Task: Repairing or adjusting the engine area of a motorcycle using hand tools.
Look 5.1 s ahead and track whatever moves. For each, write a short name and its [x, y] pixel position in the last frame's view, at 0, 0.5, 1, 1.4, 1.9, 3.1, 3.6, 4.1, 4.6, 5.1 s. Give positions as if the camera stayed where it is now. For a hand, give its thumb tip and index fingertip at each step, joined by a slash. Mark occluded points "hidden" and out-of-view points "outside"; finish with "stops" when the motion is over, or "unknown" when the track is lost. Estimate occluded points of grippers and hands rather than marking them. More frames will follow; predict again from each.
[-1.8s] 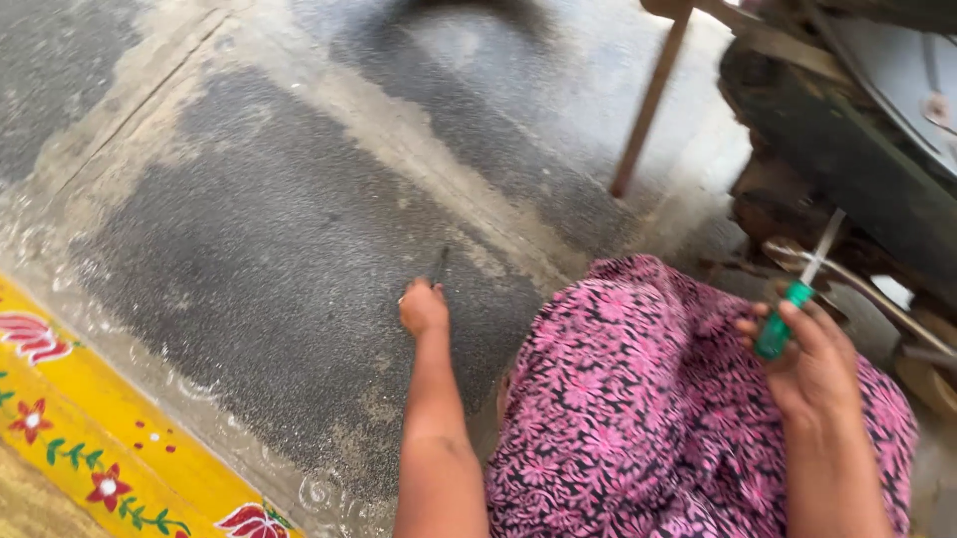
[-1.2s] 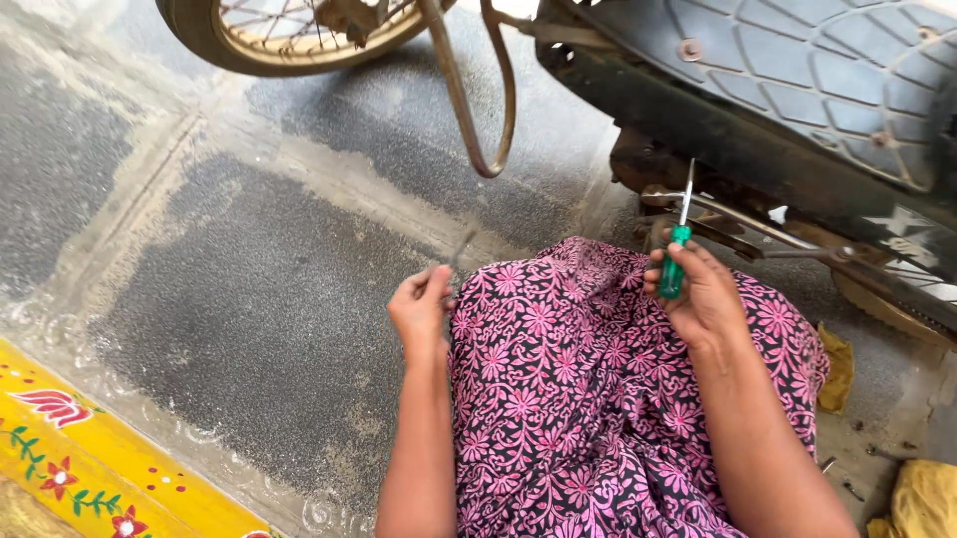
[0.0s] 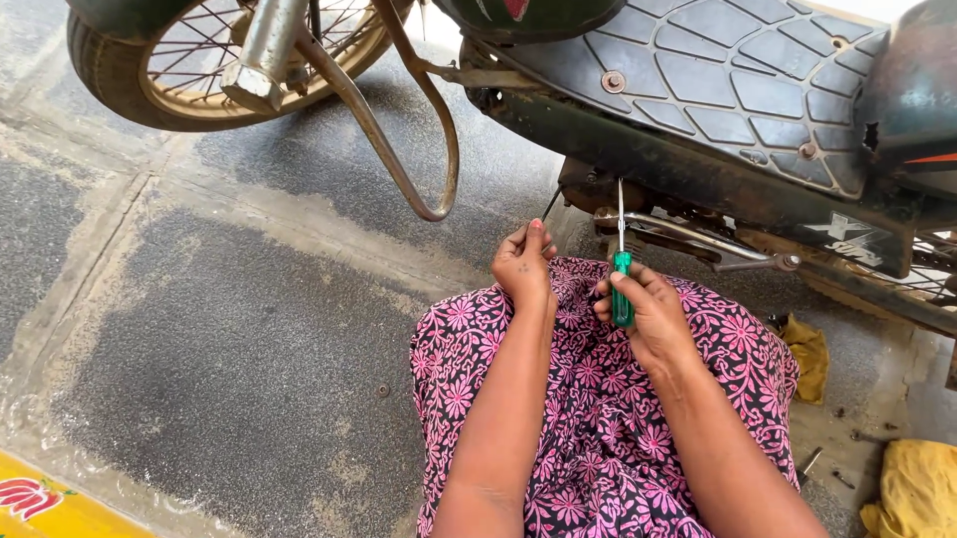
green-handled screwdriver: [622, 260] [620, 261] [617, 264] [619, 267] [614, 263] [608, 264] [569, 277] stops
left hand: [536, 222]/[535, 224] [534, 222]/[535, 223] [545, 222]/[543, 223] [542, 208]/[542, 211] [527, 220]/[537, 221] [540, 219]/[530, 203] [488, 247]/[499, 235] [474, 265]/[488, 252] [525, 279]/[519, 284] [539, 299]/[532, 319]
right hand: [616, 275]/[612, 265] [615, 276]/[609, 264] [613, 280]/[608, 269] [614, 285]/[610, 273] [609, 281]/[606, 270] [602, 283]/[599, 270] [562, 289]/[557, 283] [558, 281]/[553, 278] stops

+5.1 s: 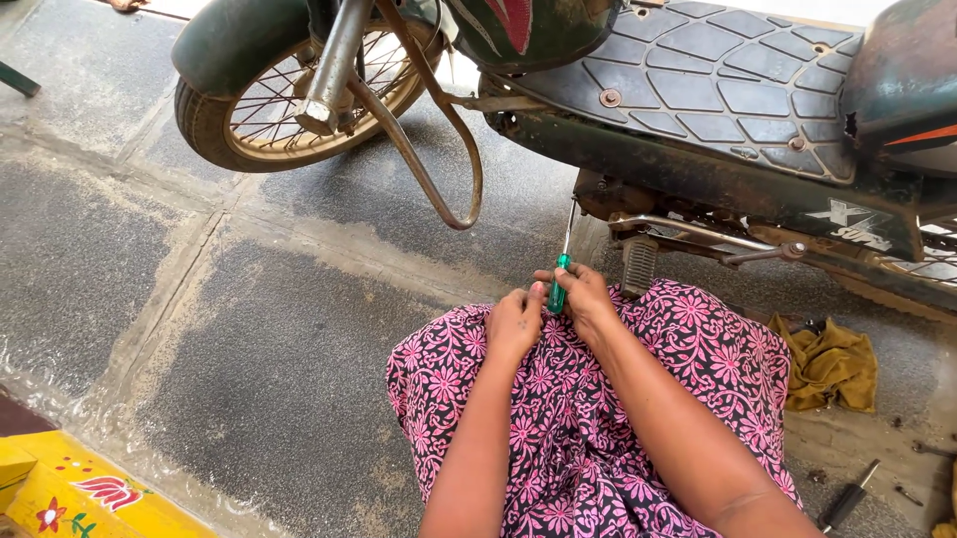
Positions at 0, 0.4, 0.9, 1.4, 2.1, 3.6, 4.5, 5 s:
green-handled screwdriver: [564, 262] [565, 260] [559, 261] [560, 258] [558, 255] [558, 240] stops
left hand: [538, 284]/[536, 306] [545, 285]/[539, 303] [551, 299]/[556, 300] [550, 302]/[541, 283] [546, 292]/[547, 298] [555, 285]/[540, 267] [546, 280]/[552, 280] [551, 287]/[543, 266]

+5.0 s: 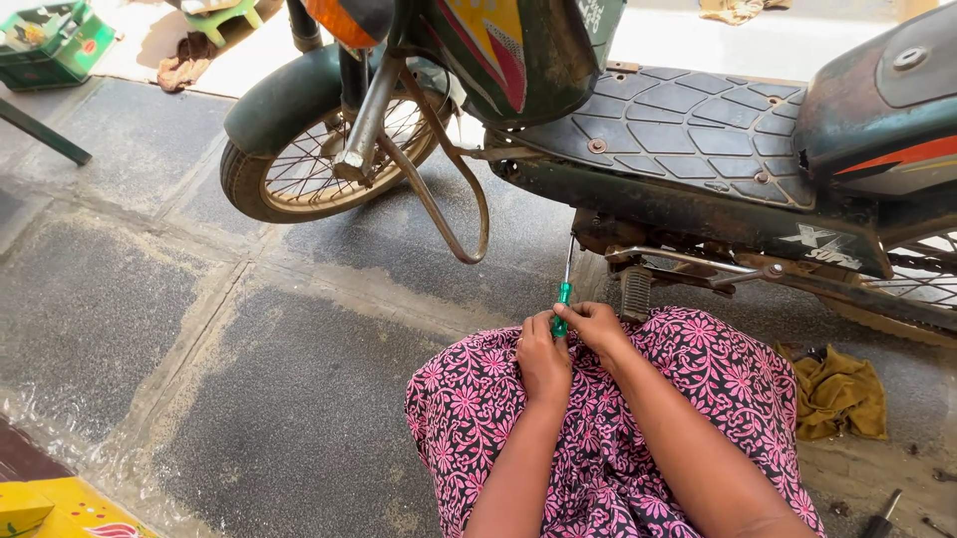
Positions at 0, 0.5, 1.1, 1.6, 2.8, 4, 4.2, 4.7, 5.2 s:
left hand: [559, 332]/[550, 313] [556, 327]/[562, 332] [561, 338]/[548, 322] [557, 328]/[570, 339] [562, 331]/[573, 341] [559, 330]/[549, 324] [563, 334]/[557, 319] [725, 471]/[772, 437] [553, 323]/[561, 328]

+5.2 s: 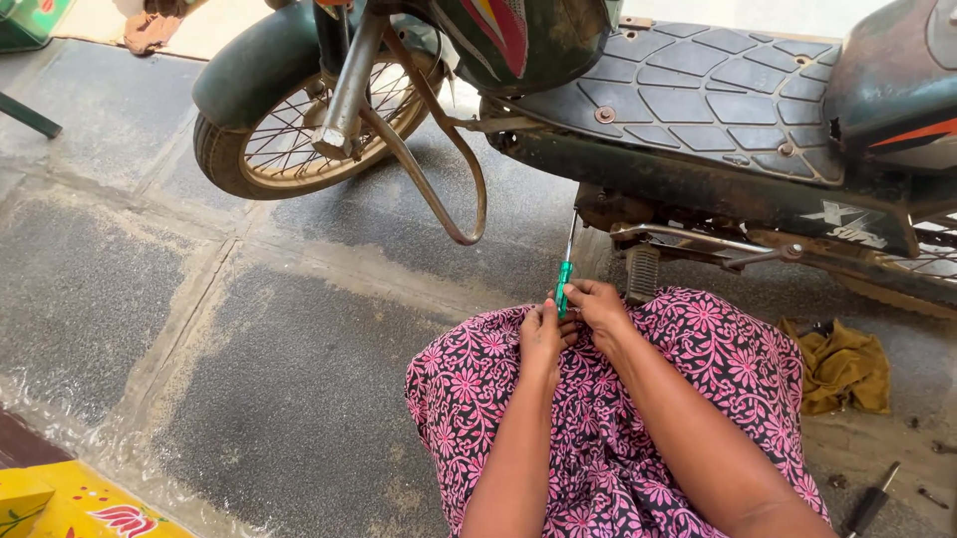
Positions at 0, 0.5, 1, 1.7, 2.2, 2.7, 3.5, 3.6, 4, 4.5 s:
left hand: [549, 301]/[557, 305] [561, 309]/[542, 291] [560, 310]/[564, 312] [558, 318]/[552, 302] [553, 308]/[566, 314] [551, 316]/[547, 300] [554, 308]/[549, 304] [555, 307]/[548, 303] [558, 313]/[549, 299] [552, 304]/[550, 302]

